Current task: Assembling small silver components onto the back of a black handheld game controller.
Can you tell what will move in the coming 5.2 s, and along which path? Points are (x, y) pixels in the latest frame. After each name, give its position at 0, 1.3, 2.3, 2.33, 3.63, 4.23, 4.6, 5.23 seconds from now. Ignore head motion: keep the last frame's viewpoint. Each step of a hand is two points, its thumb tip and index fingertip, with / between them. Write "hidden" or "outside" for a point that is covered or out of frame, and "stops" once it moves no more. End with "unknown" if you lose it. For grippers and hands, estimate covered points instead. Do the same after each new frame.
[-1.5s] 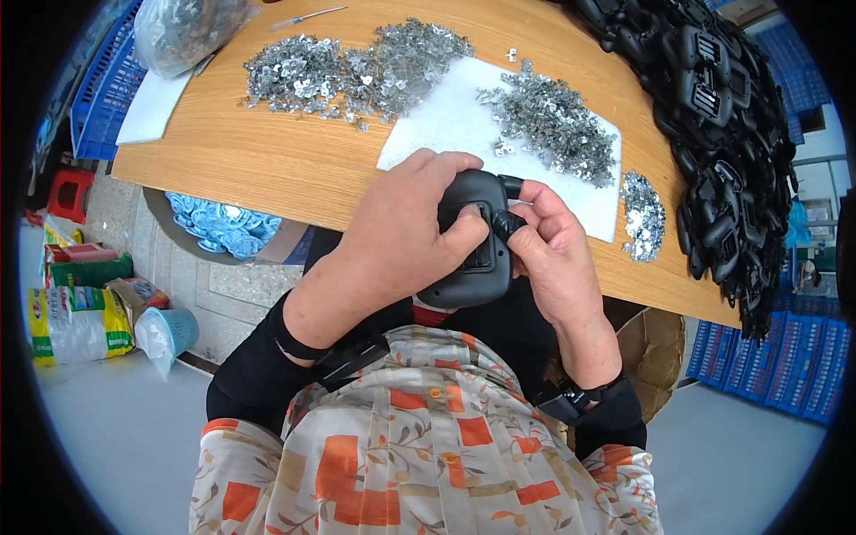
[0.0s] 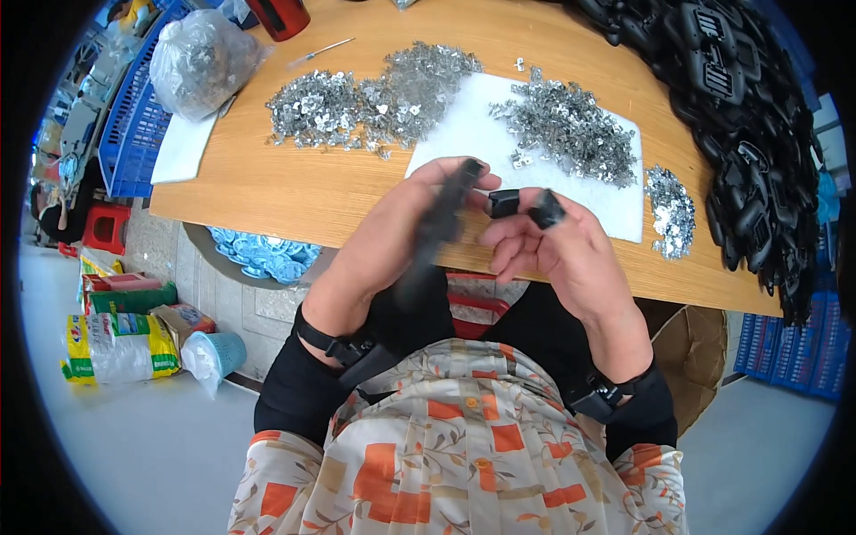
black game controller shell: (437, 234) (384, 243) (399, 237) (398, 239) (435, 207) (480, 150) (489, 142) (495, 134)
small silver battery contact: hidden hidden (452, 163) (447, 163) (536, 161) (526, 165) stops
left hand: (460, 188)/(481, 161) (368, 240)/(371, 193) (378, 226)/(367, 176) (379, 228)/(367, 177) (427, 202)/(448, 186) (501, 163)/(496, 156) (505, 158)/(498, 151) (507, 155)/(505, 146)
right hand: (518, 212)/(494, 204) (418, 152)/(409, 134) (462, 170)/(457, 151) (458, 170)/(451, 151) (554, 185)/(557, 161) (549, 192)/(554, 165) (545, 188)/(550, 165) (549, 185)/(550, 163)

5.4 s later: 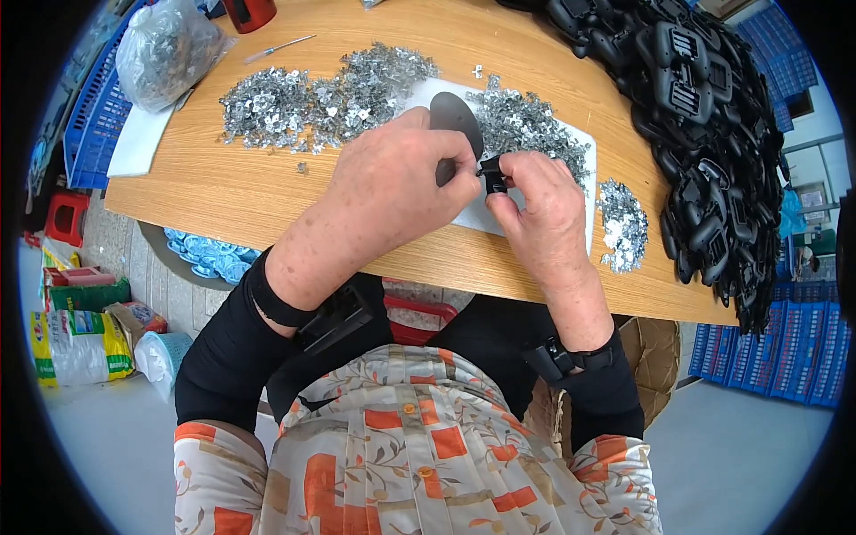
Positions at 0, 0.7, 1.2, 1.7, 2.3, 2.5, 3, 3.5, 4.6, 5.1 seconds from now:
black game controller shell: (451, 144) (441, 144) (435, 129) (423, 130) (417, 213) (424, 224) (404, 202) (409, 217) (410, 256) (410, 257)
small silver battery contact: (479, 171) (477, 164) (468, 160) (453, 144) (464, 189) (469, 196) (448, 235) (452, 238) (430, 225) hidden
left hand: (456, 175)/(454, 166) (452, 163)/(446, 157) (450, 146)/(440, 141) (443, 131)/(433, 123) (446, 187)/(438, 181) (459, 193)/(452, 186) (429, 237)/(423, 228) (431, 243)/(428, 234) (397, 232)/(406, 198) (405, 222)/(407, 199)
right hand: (498, 195)/(500, 173) (506, 185)/(510, 157) (499, 182)/(497, 163) (501, 182)/(504, 162) (506, 208)/(495, 182) (487, 205)/(478, 176) (470, 238)/(463, 238) (478, 239)/(465, 235) (447, 241)/(453, 220) (444, 243)/(445, 218)

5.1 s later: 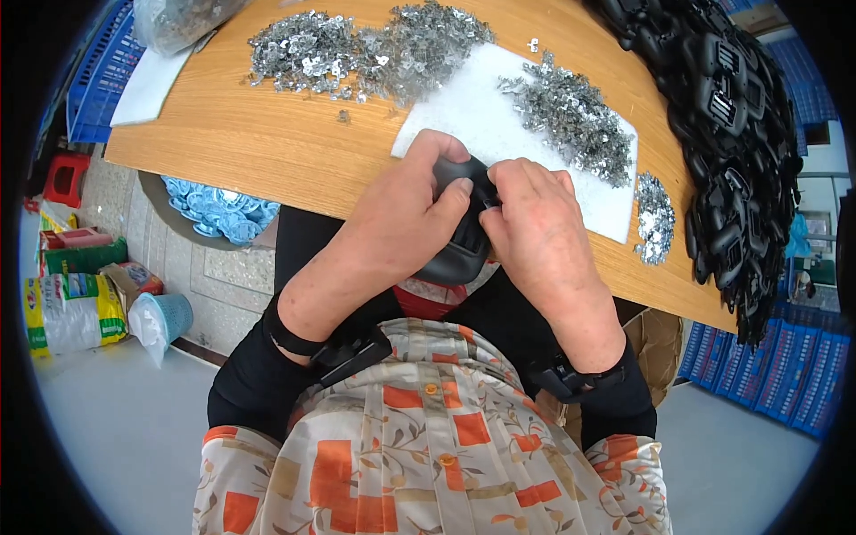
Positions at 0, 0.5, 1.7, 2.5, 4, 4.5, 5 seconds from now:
black game controller shell: (459, 225) (474, 224) (488, 234) (494, 228) (490, 213) (491, 232) (484, 229)
small silver battery contact: hidden hidden hidden hidden (523, 193) (512, 208) (514, 207)
left hand: (457, 186)/(460, 162) (462, 186)/(466, 143) (475, 202)/(482, 144) (485, 213)/(495, 195) (484, 216)/(491, 187) (496, 211)/(491, 209) (472, 207)/(481, 183)
right hand: (492, 213)/(498, 187) (519, 204)/(511, 181) (526, 202)/(512, 189) (538, 199)/(524, 181) (533, 203)/(535, 192) (527, 206)/(523, 201) (535, 212)/(530, 208)

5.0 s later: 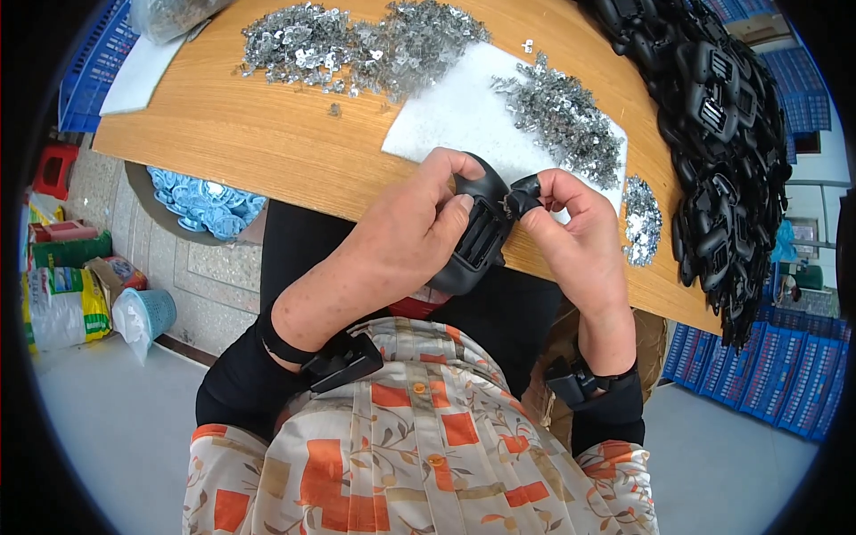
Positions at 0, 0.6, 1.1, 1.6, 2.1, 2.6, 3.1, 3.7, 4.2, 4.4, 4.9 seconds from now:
black game controller shell: (473, 227) (472, 233) (477, 226) (485, 235) (491, 234) (486, 252) (488, 255) stops
left hand: (462, 205)/(472, 181) (465, 205)/(473, 175) (464, 203)/(473, 164) (477, 209)/(480, 151) (472, 210)/(487, 149) (480, 232)/(501, 179) (471, 222)/(497, 173) (468, 224)/(494, 181) (471, 217)/(498, 171) (464, 216)/(492, 178) (467, 217)/(480, 184)
right hand: (525, 212)/(521, 208) (504, 233)/(507, 207) (533, 236)/(541, 198) (532, 218)/(525, 210) (536, 221)/(531, 209) (531, 224)/(525, 204) (534, 222)/(524, 209) (537, 222)/(525, 210) (535, 216)/(524, 201) (536, 217)/(524, 204) (532, 216)/(519, 208)

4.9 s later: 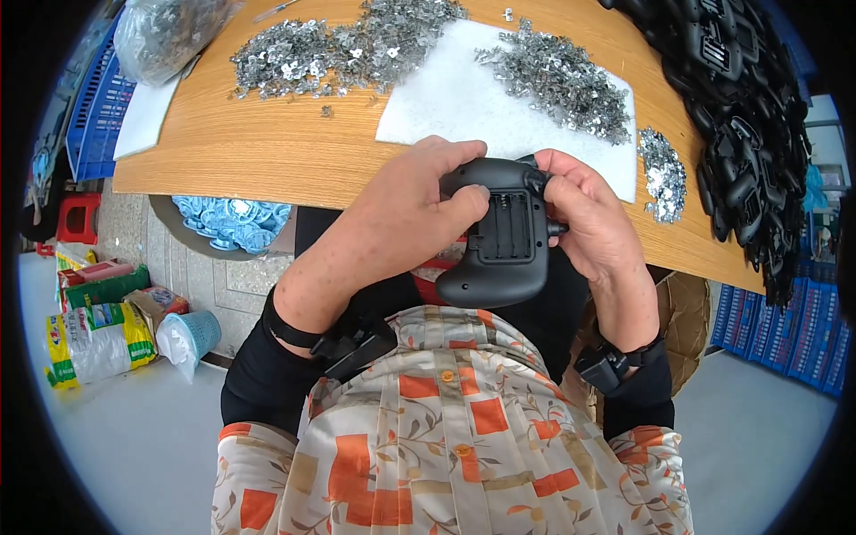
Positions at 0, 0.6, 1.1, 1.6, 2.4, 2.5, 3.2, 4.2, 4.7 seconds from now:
black game controller shell: (503, 231) (511, 233) (516, 226) (497, 227) (491, 231) (483, 229) (496, 199) (496, 184) (495, 194)
left hand: (469, 191)/(481, 157) (473, 185)/(486, 154) (456, 170)/(474, 147) (469, 194)/(480, 153) (462, 198)/(480, 155) (463, 191)/(482, 151) (473, 164)/(486, 140) (465, 135)/(478, 143) (473, 156)/(467, 122)
right hand: (537, 180)/(522, 175) (542, 176)/(527, 171) (536, 169)/(520, 158) (535, 178)/(521, 170) (528, 179)/(514, 169) (527, 179)/(513, 170) (545, 158)/(528, 147) (550, 154)/(536, 137) (549, 151)/(534, 135)

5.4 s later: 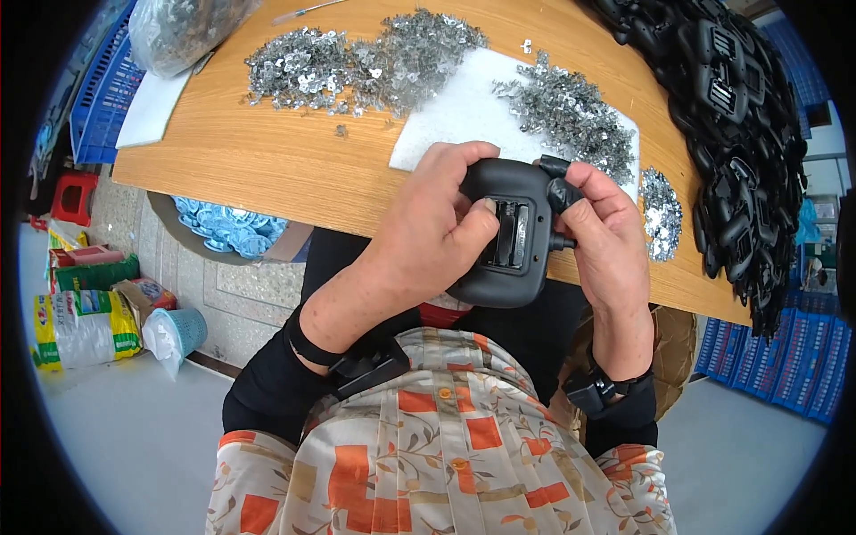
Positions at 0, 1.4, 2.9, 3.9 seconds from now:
black game controller shell: (504, 234) (407, 201) (418, 262) (406, 236)
left hand: (480, 206)/(492, 153) (430, 178)/(468, 171) (429, 223)/(439, 206) (408, 164)/(426, 160)
right hand: (561, 190)/(549, 173) (474, 183)/(462, 174) (467, 144)/(453, 121) (470, 153)/(470, 134)

